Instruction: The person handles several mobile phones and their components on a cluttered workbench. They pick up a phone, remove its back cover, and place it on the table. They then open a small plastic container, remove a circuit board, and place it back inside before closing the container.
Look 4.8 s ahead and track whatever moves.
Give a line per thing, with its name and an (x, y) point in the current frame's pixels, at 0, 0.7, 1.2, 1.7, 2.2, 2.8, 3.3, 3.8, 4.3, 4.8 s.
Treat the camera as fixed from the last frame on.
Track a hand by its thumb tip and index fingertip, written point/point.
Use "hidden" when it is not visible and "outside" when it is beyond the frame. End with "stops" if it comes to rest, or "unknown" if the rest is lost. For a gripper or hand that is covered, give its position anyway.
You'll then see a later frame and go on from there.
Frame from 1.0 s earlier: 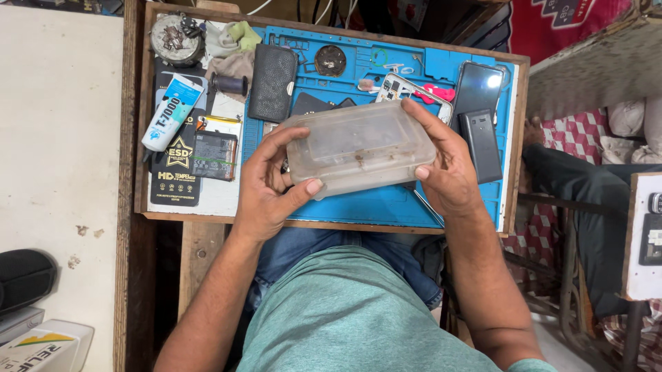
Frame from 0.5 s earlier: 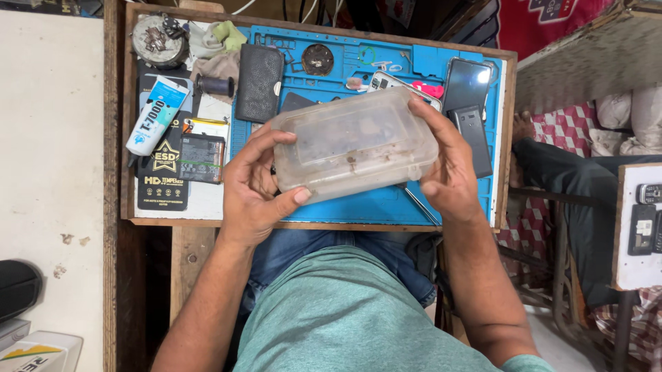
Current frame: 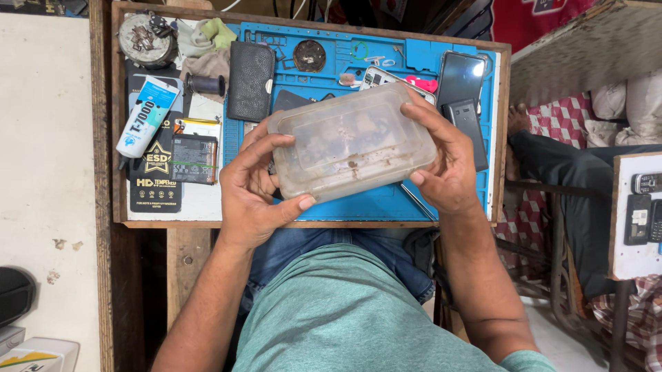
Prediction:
translucent plastic container: (352, 143) (342, 153) (306, 160) (14, 115) (4, 112) outside (326, 77) (374, 112) (369, 129) (369, 129)
wooden work tray with blue mat: (308, 119) (308, 119) (308, 119) (308, 119) (308, 119) (308, 119) (308, 119) (308, 119) (308, 119) (340, 133)
left hand: (311, 197)/(292, 137) (294, 180)/(285, 141) (272, 209)/(245, 147) (72, 145)/outside (72, 147)/outside (94, 175)/(23, 193) (307, 150)/(269, 108) (335, 171)/(325, 113) (180, 171)/(139, 149) (151, 172)/(122, 150)
right hand: (413, 176)/(404, 108) (377, 192)/(398, 128) (359, 190)/(372, 148) (452, 174)/(471, 146) (486, 178)/(517, 157) (501, 164)/(526, 147) (499, 163)/(526, 141) (496, 156)/(524, 129) (521, 152)/(520, 139) (527, 162)/(522, 161)

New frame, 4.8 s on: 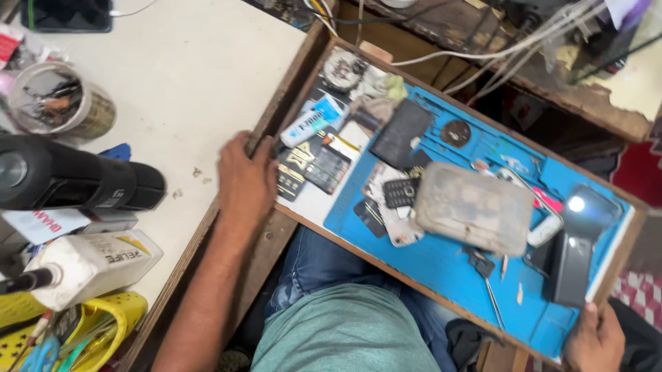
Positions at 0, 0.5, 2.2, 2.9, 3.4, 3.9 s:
wooden work tray with blue mat: (450, 196) (422, 202) (392, 180) (409, 181) (399, 167) (360, 169)
green-edged black smartphone: (67, 13) (67, 13) (93, 87) hidden hidden (100, 80)
left hand: (273, 162)/(264, 139) (268, 167)/(266, 159) (143, 112)/(123, 62) unknown
right hand: (592, 305)/(586, 302) (586, 295)/(580, 285) (550, 248)/(545, 231) (544, 226)/(543, 214) (544, 220)/(543, 208) (519, 224)/(512, 211)

